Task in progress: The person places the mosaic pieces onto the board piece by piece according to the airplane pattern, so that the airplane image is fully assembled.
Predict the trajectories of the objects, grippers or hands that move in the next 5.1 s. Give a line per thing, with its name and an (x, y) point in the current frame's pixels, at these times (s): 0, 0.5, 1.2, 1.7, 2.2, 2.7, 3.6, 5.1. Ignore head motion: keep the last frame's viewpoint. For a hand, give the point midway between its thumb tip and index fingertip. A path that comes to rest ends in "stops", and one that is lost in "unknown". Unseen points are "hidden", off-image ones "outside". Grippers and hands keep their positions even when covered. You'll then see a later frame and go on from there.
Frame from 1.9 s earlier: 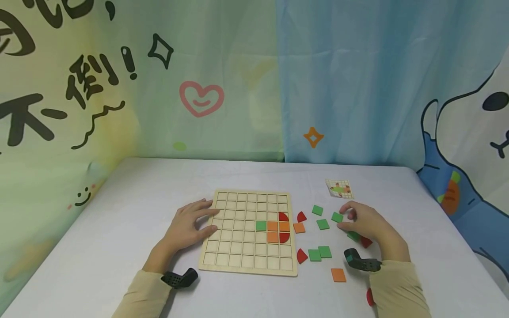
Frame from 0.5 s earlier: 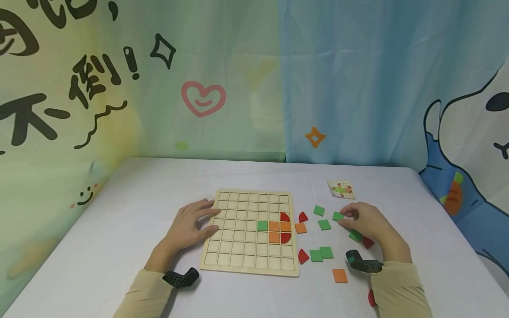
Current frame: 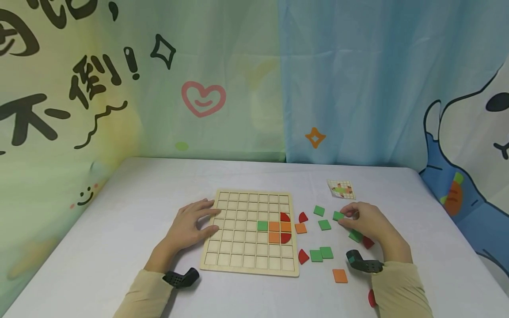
green square tile: (338, 216) (336, 215) (334, 213) (331, 214) (330, 213) (329, 210) (318, 210) (293, 214)
right hand: (343, 217) (340, 216) (338, 213) (336, 213) (334, 211) (333, 209) (323, 209) (299, 213)

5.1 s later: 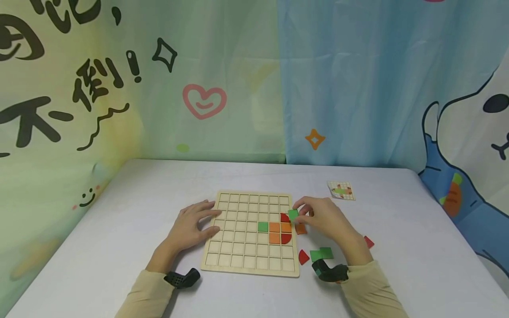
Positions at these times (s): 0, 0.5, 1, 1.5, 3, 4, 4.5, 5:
green square tile: (293, 215) (284, 219) (275, 226) (269, 231) (264, 235) stops
right hand: (299, 214) (290, 218) (282, 224) (276, 229) (271, 234) stops

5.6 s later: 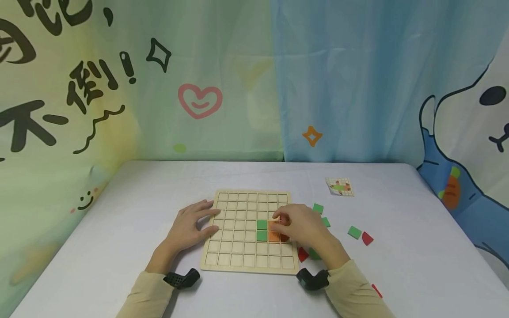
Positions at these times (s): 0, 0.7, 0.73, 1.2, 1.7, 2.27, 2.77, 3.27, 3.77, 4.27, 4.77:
green square tile: (318, 208) (318, 208) (318, 208) (317, 208) (316, 208) (315, 207) (316, 207) (311, 206) (301, 206) (288, 209) (275, 212)
right hand: (278, 221) (323, 202) (323, 202) (324, 206) (322, 207) (321, 208) (322, 208) (317, 206) (307, 205) (295, 209) (282, 210)

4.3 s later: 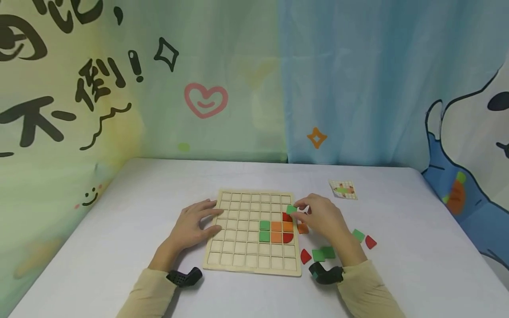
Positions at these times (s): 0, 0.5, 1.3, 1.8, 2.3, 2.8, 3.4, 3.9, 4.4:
green square tile: (292, 210) (279, 213) (258, 217) (258, 221) (256, 224) stops
right hand: (299, 210) (285, 211) (264, 218) (264, 220) (262, 222) stops

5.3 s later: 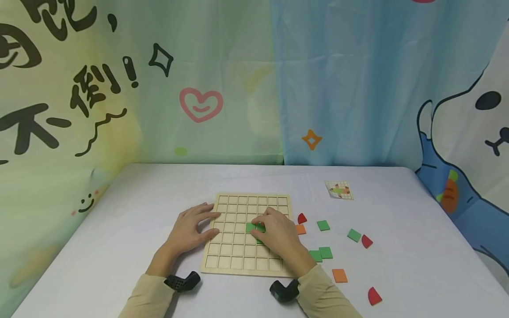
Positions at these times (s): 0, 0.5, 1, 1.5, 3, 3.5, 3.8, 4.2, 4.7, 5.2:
green square tile: (323, 225) (323, 225) (323, 225) (322, 224) (300, 209) (278, 210) (262, 213) (249, 219) (243, 224) (241, 226)
right hand: (257, 226) (272, 213) (314, 215) (326, 224) (306, 210) (283, 211) (268, 213) (255, 218) (249, 223) (248, 226)

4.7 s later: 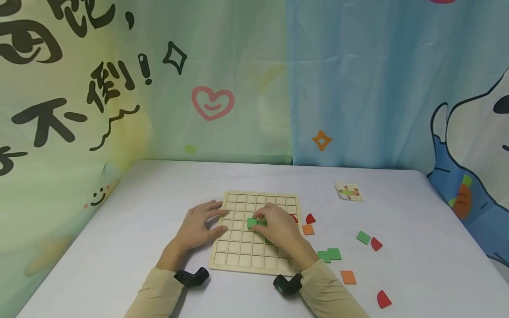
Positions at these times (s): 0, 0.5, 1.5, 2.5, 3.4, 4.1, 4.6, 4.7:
green square tile: hidden hidden hidden hidden (364, 238) (344, 227) (333, 226) (332, 226)
right hand: (258, 222) (257, 225) (256, 224) (258, 223) (354, 218) (345, 227) (337, 226) (338, 228)

